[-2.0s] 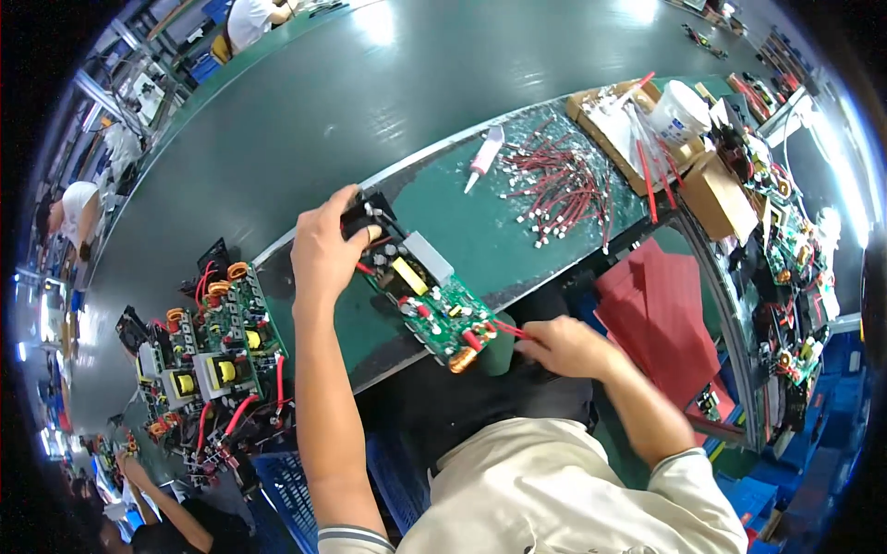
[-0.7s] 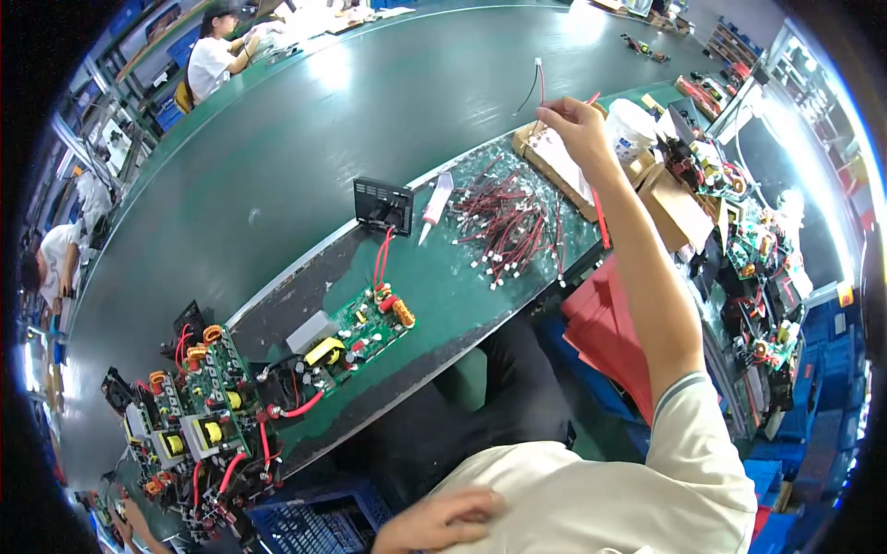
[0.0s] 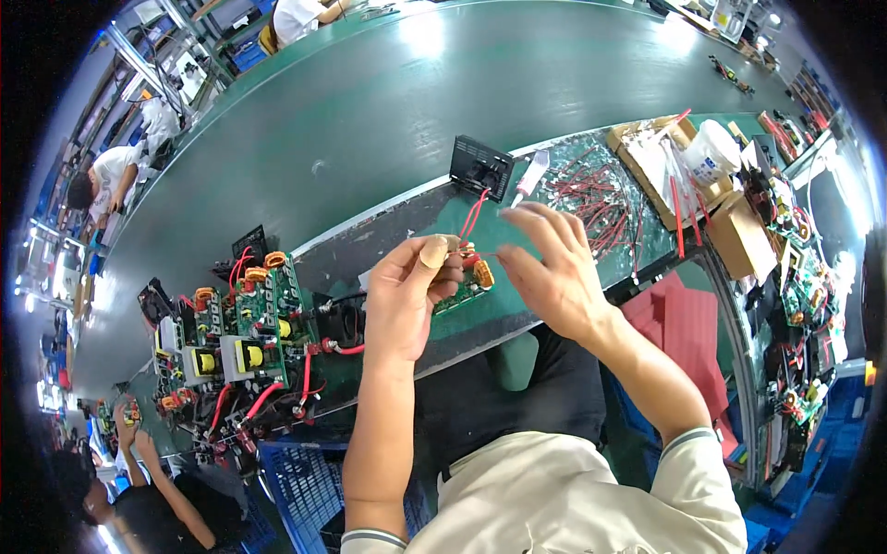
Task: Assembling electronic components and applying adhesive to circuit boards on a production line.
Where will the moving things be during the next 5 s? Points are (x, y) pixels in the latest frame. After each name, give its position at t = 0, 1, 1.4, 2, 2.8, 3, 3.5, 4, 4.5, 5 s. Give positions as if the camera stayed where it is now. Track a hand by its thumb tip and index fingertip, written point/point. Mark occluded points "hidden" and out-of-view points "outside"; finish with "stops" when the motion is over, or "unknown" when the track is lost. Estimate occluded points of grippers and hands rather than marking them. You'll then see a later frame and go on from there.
green circuit board with yellow transformer: (441, 294) (441, 294) (411, 291) (411, 295) (413, 291) (421, 299) (430, 300) (435, 297) (435, 292) (406, 291)
thin red and black connector wire: (457, 249) (468, 246) (441, 246) (433, 251) (423, 255) (418, 252) (409, 258) (411, 257) (430, 243) (465, 256)
left hand: (439, 242)/(448, 232) (425, 330)/(420, 296) (444, 346)/(434, 298) (442, 343)/(430, 297) (390, 294)/(382, 265) (410, 282)/(405, 259) (409, 279)/(405, 271) (411, 278)/(405, 268) (425, 265)/(419, 253) (442, 269)/(443, 255)
right hand: (515, 258)/(511, 245) (450, 267)/(451, 264) (434, 279)/(434, 274) (429, 283)/(435, 280) (426, 285)/(434, 279) (432, 284)/(436, 280) (429, 283)/(439, 270) (431, 293)/(440, 277) (446, 255)/(446, 240) (471, 245)/(473, 258)

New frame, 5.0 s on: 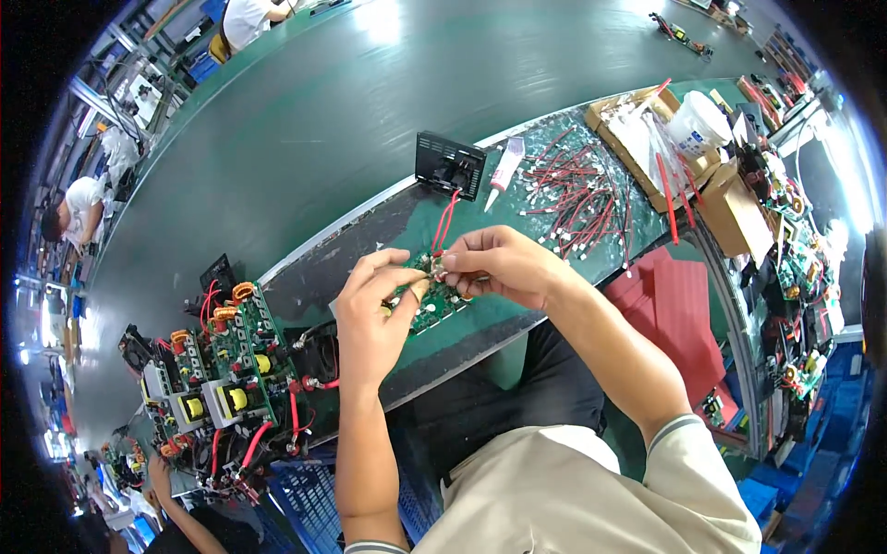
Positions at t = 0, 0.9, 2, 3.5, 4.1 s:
black vented socket panel: (449, 165) (462, 166) (507, 250) (483, 237) (483, 232)
thin red and black connector wire: (437, 270) (430, 280) (441, 289) (460, 271) (460, 269)
left hand: (413, 287)/(411, 272) (441, 277)/(441, 260) (448, 290)/(446, 279) (441, 282)/(451, 263) (442, 285)/(452, 264)
right hand: (441, 258)/(445, 270) (465, 175)/(481, 172) (530, 269)/(547, 277) (475, 278)/(473, 255) (477, 274)/(473, 252)

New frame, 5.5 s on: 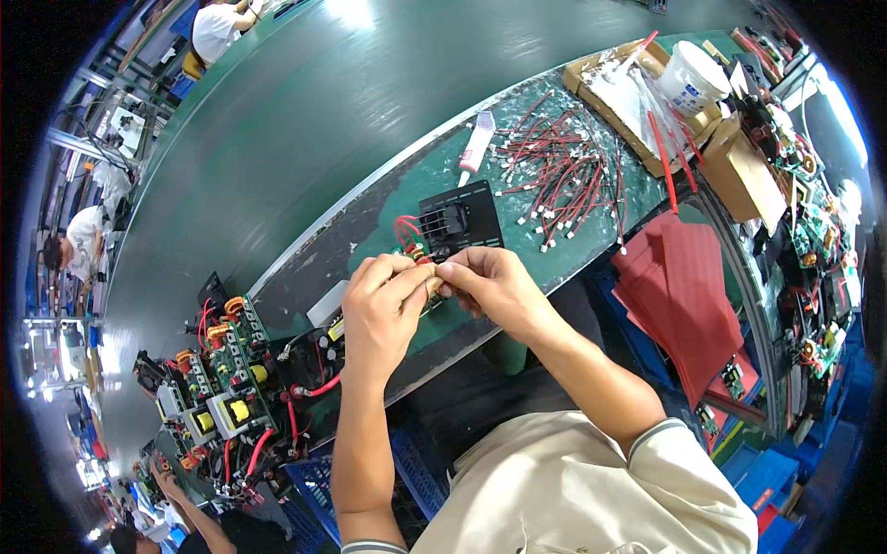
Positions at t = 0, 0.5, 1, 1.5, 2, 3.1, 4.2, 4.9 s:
green circuit board with yellow transformer: (346, 313) (346, 313) (346, 313) (346, 313) (346, 313) (363, 302) (377, 301) (377, 301)
black vented socket panel: (460, 220) (442, 217) (435, 224) (431, 225) (427, 215) (435, 207) stops
thin red and black connector wire: (434, 273) (425, 252) (421, 253) (420, 251) (420, 246) (383, 274) stops
long red-handled brush: (663, 158) (663, 158) (663, 158) (663, 158) (663, 158) hidden (688, 103) (696, 116)
left hand: (420, 283)/(425, 265) (413, 267)/(418, 250) (406, 269)/(412, 250) (403, 268)/(410, 251) (415, 263)/(412, 246) (416, 331)/(369, 284) (471, 403)/(506, 403) (251, 429)/(250, 421)
right hand: (444, 268)/(447, 280) (442, 262)/(451, 215) (443, 258)/(437, 230) (445, 262)/(438, 227) (447, 244)/(446, 223) (436, 321)/(413, 272) (676, 112)/(670, 101) (655, 105)/(653, 102)

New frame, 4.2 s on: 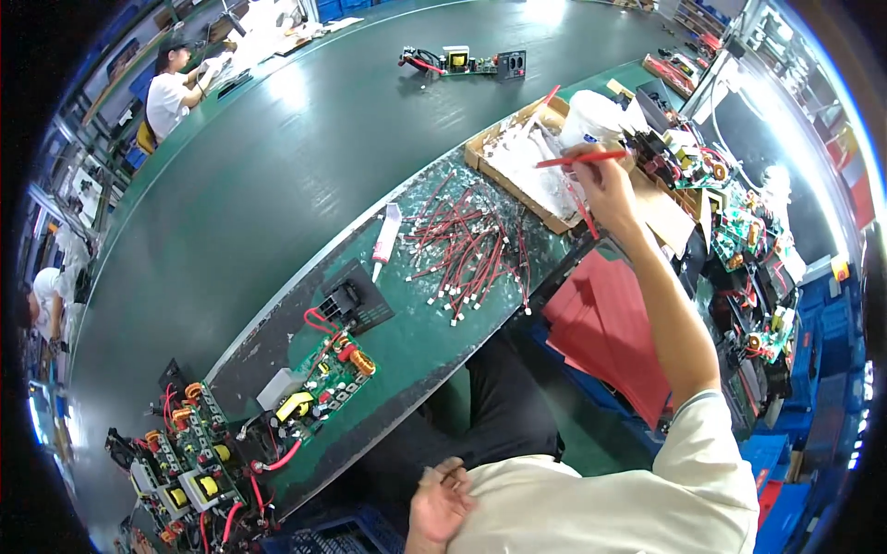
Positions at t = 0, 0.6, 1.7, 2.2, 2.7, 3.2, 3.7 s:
long red-handled brush: (579, 159) (594, 166) (594, 177) (443, 345) (431, 378) (405, 393) (374, 410)
left hand: (421, 467)/(453, 463) (224, 499)/(222, 491) (490, 485)/(484, 460) (344, 420)/(298, 392) (370, 402)/(291, 382) stops
right hand: (574, 168)/(568, 158) (557, 164)/(556, 160) (564, 180)/(560, 169) (421, 357)/(404, 342) (394, 385)/(380, 377) (374, 385)/(362, 384) (358, 395)/(341, 393)

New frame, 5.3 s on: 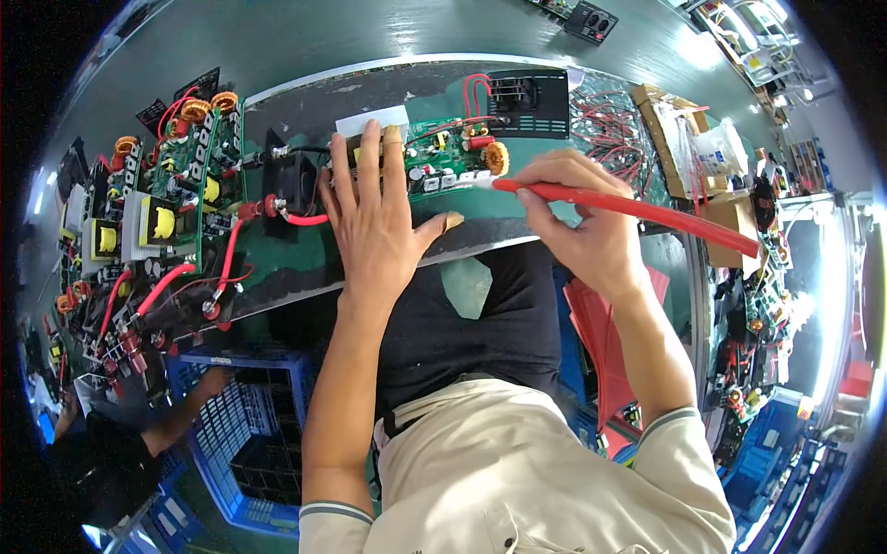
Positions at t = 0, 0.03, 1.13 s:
green circuit board with yellow transformer: (423, 157) (421, 157) (392, 166)
long red-handled brush: (621, 204) (610, 205) (720, 201)
left hand: (450, 217)/(391, 131) (450, 218)/(391, 133) (290, 196)/(235, 133)
right hand: (522, 195)/(515, 180) (518, 197)/(511, 180) (711, 169)/(714, 153)

